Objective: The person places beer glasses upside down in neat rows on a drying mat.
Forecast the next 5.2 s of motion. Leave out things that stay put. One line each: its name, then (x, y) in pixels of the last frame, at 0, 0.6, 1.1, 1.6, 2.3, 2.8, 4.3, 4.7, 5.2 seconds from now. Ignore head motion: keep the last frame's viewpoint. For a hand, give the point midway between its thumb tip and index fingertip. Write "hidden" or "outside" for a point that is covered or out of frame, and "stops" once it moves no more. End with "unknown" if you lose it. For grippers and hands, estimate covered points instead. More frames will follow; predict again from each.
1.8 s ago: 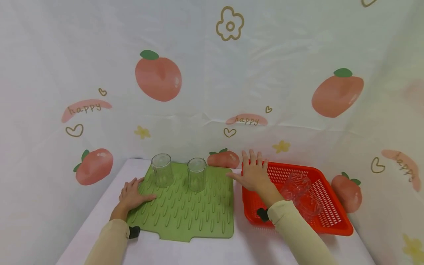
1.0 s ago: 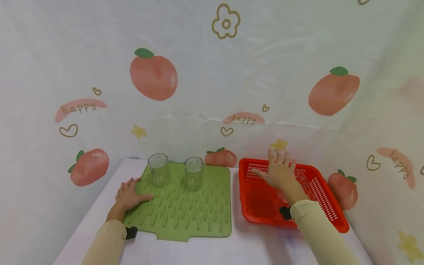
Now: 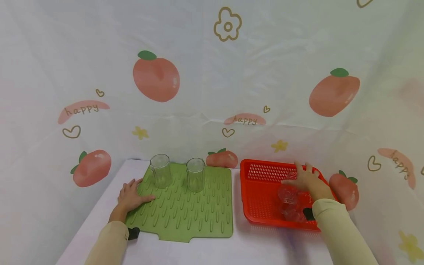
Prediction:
clear glass beer mug: (291, 189) (291, 186) (290, 185) (290, 176) (277, 166) (266, 161) (220, 172) (205, 179) (190, 191)
right hand: (289, 174) (290, 180) (291, 177) (289, 168) (281, 159) (273, 154) (230, 173) (216, 182) (200, 193)

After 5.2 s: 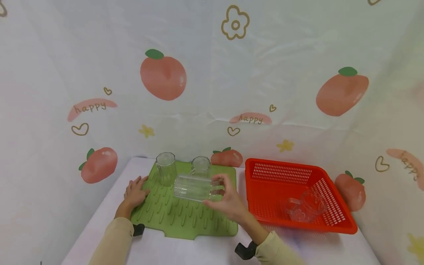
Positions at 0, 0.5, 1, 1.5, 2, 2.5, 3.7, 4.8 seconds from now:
clear glass beer mug: (197, 188) (186, 196) (179, 196) (173, 196) (170, 198) (167, 196) stops
left hand: (145, 184) (145, 184) (143, 184) (141, 181) (147, 179) (155, 190) (154, 181) (143, 184)
right hand: (206, 192) (193, 199) (186, 201) (179, 201) (175, 202) (174, 202) (167, 204) (161, 202)

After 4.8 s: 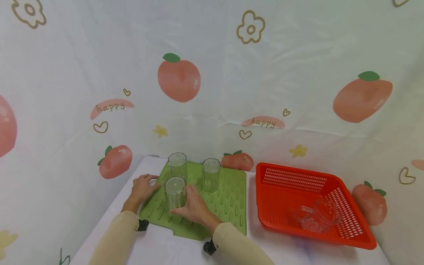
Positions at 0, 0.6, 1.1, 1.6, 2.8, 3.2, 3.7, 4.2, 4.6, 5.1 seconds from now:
clear glass beer mug: (176, 194) (169, 194) stops
right hand: (172, 200) (165, 198) (165, 201) (166, 202) (181, 190) (195, 186) (213, 181) (234, 178) (258, 179) (289, 180)

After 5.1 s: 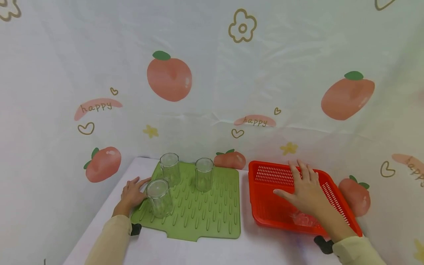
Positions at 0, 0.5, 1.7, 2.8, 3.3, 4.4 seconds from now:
clear glass beer mug: (307, 216) (307, 216) (310, 210) (302, 202) (294, 194) (266, 183)
right hand: (282, 177) (297, 184) (303, 204) (304, 197) (298, 190) (273, 181)

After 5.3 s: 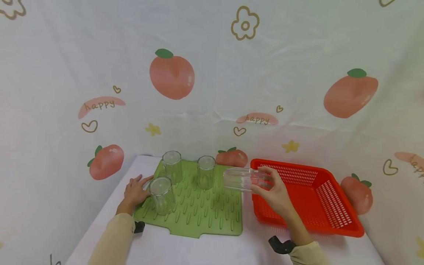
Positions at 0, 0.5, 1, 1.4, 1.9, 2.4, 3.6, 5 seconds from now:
clear glass beer mug: (246, 180) (236, 185) (222, 186) (215, 188) (210, 189) (207, 190) (207, 191) (202, 191)
left hand: (147, 186) (147, 186) (146, 186) (146, 179) (148, 165) (171, 167) (197, 190) (204, 184)
right hand: (253, 178) (244, 183) (231, 185) (222, 188) (217, 188) (215, 187) (216, 187) (198, 195)

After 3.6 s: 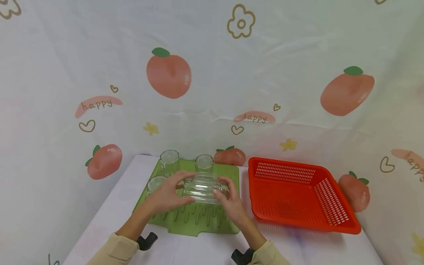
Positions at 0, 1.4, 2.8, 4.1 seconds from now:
clear glass beer mug: (204, 190) (199, 190) (199, 197) (199, 198)
left hand: (194, 189) (201, 182) (142, 178) (144, 187)
right hand: (214, 186) (196, 194) (195, 198) (194, 200)

